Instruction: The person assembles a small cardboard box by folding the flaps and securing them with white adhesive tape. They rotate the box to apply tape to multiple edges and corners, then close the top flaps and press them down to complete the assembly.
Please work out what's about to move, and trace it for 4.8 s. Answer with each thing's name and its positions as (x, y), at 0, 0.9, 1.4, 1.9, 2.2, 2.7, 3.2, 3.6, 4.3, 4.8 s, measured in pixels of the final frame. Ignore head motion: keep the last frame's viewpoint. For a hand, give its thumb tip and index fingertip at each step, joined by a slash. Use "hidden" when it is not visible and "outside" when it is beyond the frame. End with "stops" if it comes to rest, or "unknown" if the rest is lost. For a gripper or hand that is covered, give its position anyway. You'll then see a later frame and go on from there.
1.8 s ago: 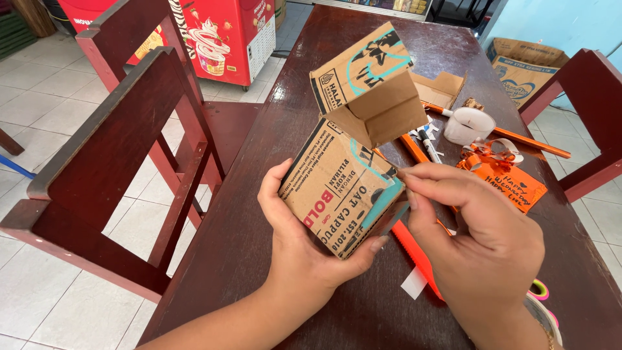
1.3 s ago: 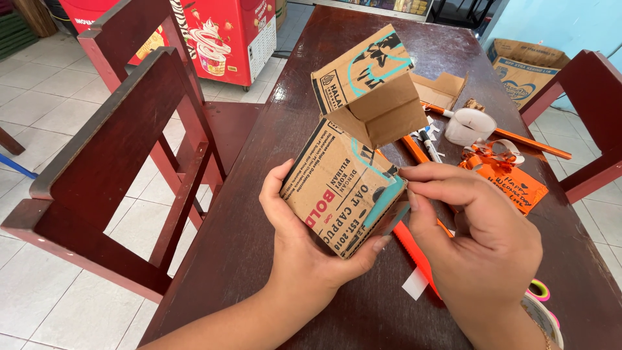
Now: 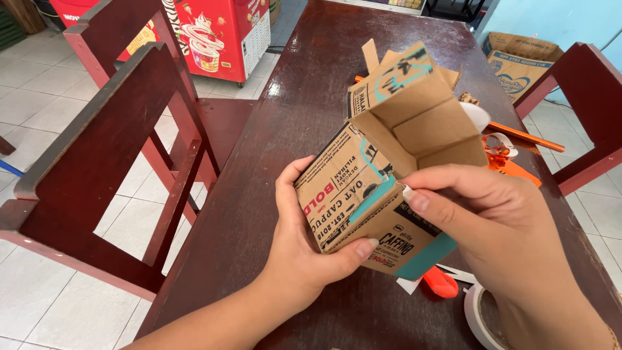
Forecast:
printed cardboard coffee box: (387, 175) (368, 161) (368, 160) (365, 156) (361, 155) (360, 154) (376, 165) (378, 159) (381, 165) (374, 175)
white tape backing strip: (407, 192) hidden hidden hidden hidden hidden (373, 153) (382, 165) stops
left hand: (369, 244)/(317, 159) (376, 237)/(308, 161) (378, 237)/(306, 161) (379, 238)/(305, 160) (381, 239)/(303, 159) (380, 236)/(302, 158) (305, 184)/(296, 140) (324, 205)/(295, 140) (327, 204)/(300, 140) (330, 199)/(301, 147)
right hand: (422, 198)/(410, 187) (411, 181)/(420, 174) (411, 183)/(420, 178) (415, 183)/(423, 178) (412, 183)/(422, 178) (418, 188)/(424, 178) (433, 192)/(416, 182) (424, 192)/(409, 182) (431, 189)/(424, 167) (416, 200)/(414, 186)

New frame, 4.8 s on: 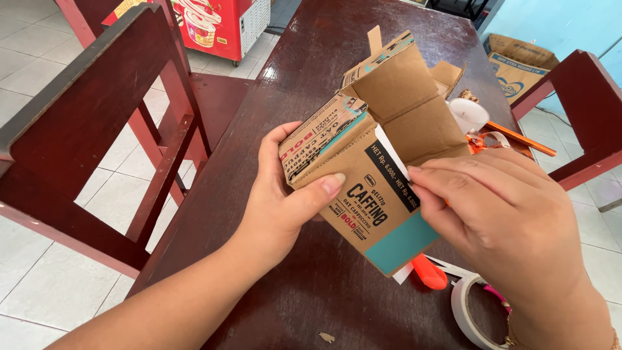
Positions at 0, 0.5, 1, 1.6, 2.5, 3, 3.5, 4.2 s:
printed cardboard coffee box: (377, 160) (371, 166) (372, 167) (388, 163) (390, 180) (389, 184) (396, 178) (385, 174)
white tape backing strip: (392, 152) (391, 151) (391, 151) (395, 153) (397, 161) (399, 163) (408, 173) (404, 161)
left hand: (331, 181)/(303, 127) (334, 176)/(302, 129) (334, 175)/(302, 131) (331, 185)/(315, 125) (334, 191)/(327, 142) (341, 192)/(325, 143) (349, 201)/(329, 136) (346, 202)/(320, 145)
right hand: (421, 188)/(421, 173) (421, 185)/(418, 172) (421, 185)/(419, 173) (435, 177)/(435, 170) (416, 183)/(430, 180) (416, 190)/(429, 175) (433, 169)/(433, 165) (424, 186)/(436, 176)

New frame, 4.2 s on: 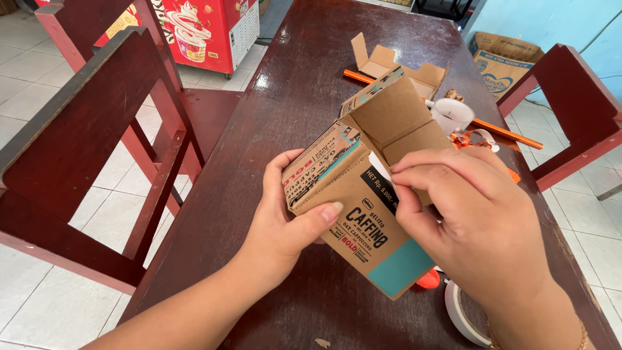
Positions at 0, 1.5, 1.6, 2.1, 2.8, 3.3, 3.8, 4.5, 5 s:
printed cardboard coffee box: (367, 180) (345, 139) (321, 128) (341, 141) (347, 141) (334, 134) stops
white tape backing strip: (380, 167) (431, 141) (427, 158) hidden hidden hidden hidden hidden hidden
white tape backing strip: hidden (393, 182) (366, 159) (370, 169) (380, 170) (379, 155) stops
left hand: (330, 210)/(305, 155) (299, 185)/(264, 123) (279, 162)/(261, 130) (283, 168)/(280, 135) (294, 173)/(278, 135) (307, 182)/(268, 139) stops
right hand: (402, 191)/(410, 180) (450, 149)/(440, 139) (441, 163)/(438, 157) (391, 175)/(384, 156) (388, 177)/(380, 154) (381, 170)/(383, 160) (383, 166)/(384, 158) stops

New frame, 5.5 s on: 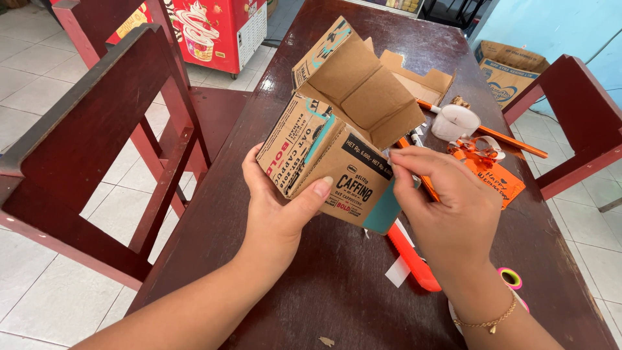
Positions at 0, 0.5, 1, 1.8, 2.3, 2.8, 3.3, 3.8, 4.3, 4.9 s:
printed cardboard coffee box: (341, 131) (336, 129) (335, 130) (336, 130) (336, 130) (337, 131) (339, 126) (342, 131) (353, 138) (380, 160)
white tape backing strip: (387, 154) hidden hidden hidden hidden hidden (398, 158) (397, 159) (408, 173) (420, 214)
left hand: (320, 184)/(276, 143) (329, 187)/(276, 143) (331, 191)/(277, 144) (336, 197)/(277, 147) (335, 195)/(276, 147) (335, 197)/(278, 146) (320, 185)/(271, 144) (327, 191)/(276, 145) (336, 199)/(285, 141) (323, 210)/(298, 136)
right hand: (398, 164)/(400, 157) (396, 167)/(398, 161) (394, 167)/(399, 161) (397, 165)/(403, 162) (396, 166)/(400, 161) (404, 166)/(408, 162) (413, 165)/(411, 150) (408, 167)/(409, 159) (416, 178)/(420, 169) (422, 209)/(411, 210)

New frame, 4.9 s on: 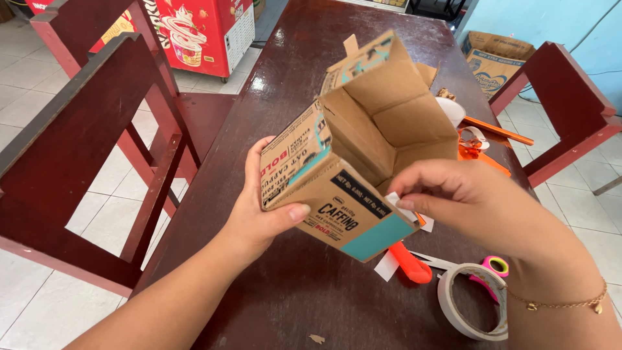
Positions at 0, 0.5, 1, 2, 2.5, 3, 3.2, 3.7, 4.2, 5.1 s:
printed cardboard coffee box: (360, 156) (370, 159) (380, 167) (347, 144) (346, 145) (351, 141) (350, 141) (358, 145) (355, 143) (333, 182)
white tape backing strip: (401, 206) (405, 218) (387, 212) (403, 171) (451, 153) (414, 174) (386, 189) (390, 198) (393, 214) (340, 266)
left hand: (304, 208)/(279, 135) (297, 222)/(281, 137) (311, 248)/(292, 144) (286, 207)/(262, 126) (285, 208)/(261, 126) (278, 226)/(252, 122) (274, 223)/(251, 121) (277, 230)/(255, 122) (274, 225)/(253, 123) (244, 155)/(309, 166)
right hand: (403, 201)/(392, 203) (393, 204)/(388, 216) (378, 203)/(365, 203) (419, 156)/(426, 132) (456, 137)/(445, 124) (420, 174)/(426, 150) (405, 191)/(397, 179) (398, 192)/(393, 183) (407, 212)/(389, 206) (375, 231)/(374, 188)

